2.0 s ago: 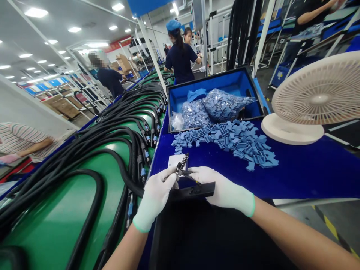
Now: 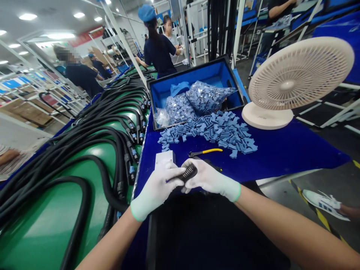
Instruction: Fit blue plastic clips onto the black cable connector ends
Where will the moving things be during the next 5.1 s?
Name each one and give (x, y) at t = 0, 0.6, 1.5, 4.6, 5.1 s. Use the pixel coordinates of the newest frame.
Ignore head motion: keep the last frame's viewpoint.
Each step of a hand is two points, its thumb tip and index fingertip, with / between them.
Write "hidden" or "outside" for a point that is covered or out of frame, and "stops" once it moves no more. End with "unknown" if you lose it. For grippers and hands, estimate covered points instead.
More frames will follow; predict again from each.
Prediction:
yellow and black handled pliers: (204, 154) (204, 154) (204, 154) (204, 151) (193, 155)
black hose with connector end: (117, 202) (107, 175) (113, 123) hidden hidden
left hand: (182, 179)/(185, 166) (135, 171)/(139, 167) (147, 145)/(147, 143) unknown
right hand: (187, 189)/(182, 172) (171, 185)/(170, 173) (173, 152)/(169, 149) (198, 165)/(205, 156) (200, 166)/(201, 166)

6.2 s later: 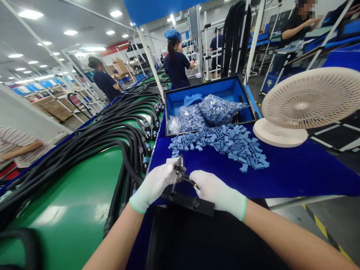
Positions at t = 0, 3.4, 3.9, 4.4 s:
yellow and black handled pliers: (190, 181) (208, 169) stops
black hose with connector end: (134, 174) (129, 124) (137, 123) (133, 126)
small blue plastic clip: hidden hidden (169, 162) (160, 165)
left hand: (176, 167)/(184, 163) (160, 147)/(159, 144) (164, 149)/(162, 146) (155, 151)/(155, 149)
right hand: (197, 186)/(195, 188) (203, 150)/(202, 147) (170, 168)/(173, 168) (162, 171)/(169, 169)

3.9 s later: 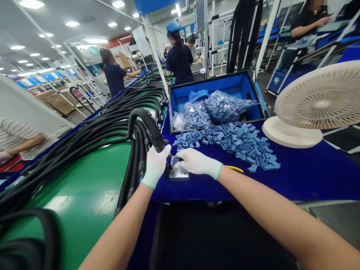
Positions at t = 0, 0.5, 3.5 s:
small blue plastic clip: (175, 160) (167, 162) hidden
left hand: (171, 145)/(168, 143) (162, 147)/(162, 146) (106, 197)/(103, 196)
right hand: (177, 166)/(179, 166) (169, 168)/(176, 167) (211, 185)/(206, 185)

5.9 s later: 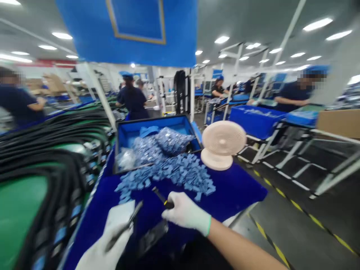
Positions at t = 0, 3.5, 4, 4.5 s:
yellow and black handled pliers: (164, 200) (162, 215) stops
black hose with connector end: hidden outside (30, 261) (45, 209)
right hand: (170, 213)/(172, 210) (145, 247)/(148, 222) (146, 196)/(146, 190) (151, 189)/(151, 184)

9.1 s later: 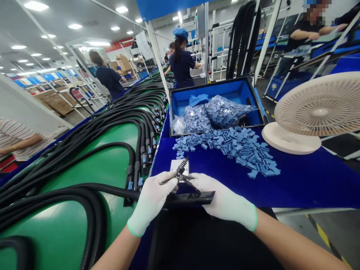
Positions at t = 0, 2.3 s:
yellow and black handled pliers: (188, 181) (221, 174)
black hose with connector end: (124, 193) (193, 191)
thin metal hand tool: (170, 178) (179, 190)
left hand: (177, 179)/(180, 172) (191, 195)/(193, 173)
right hand: (196, 195)/(186, 195) (191, 204)/(187, 181)

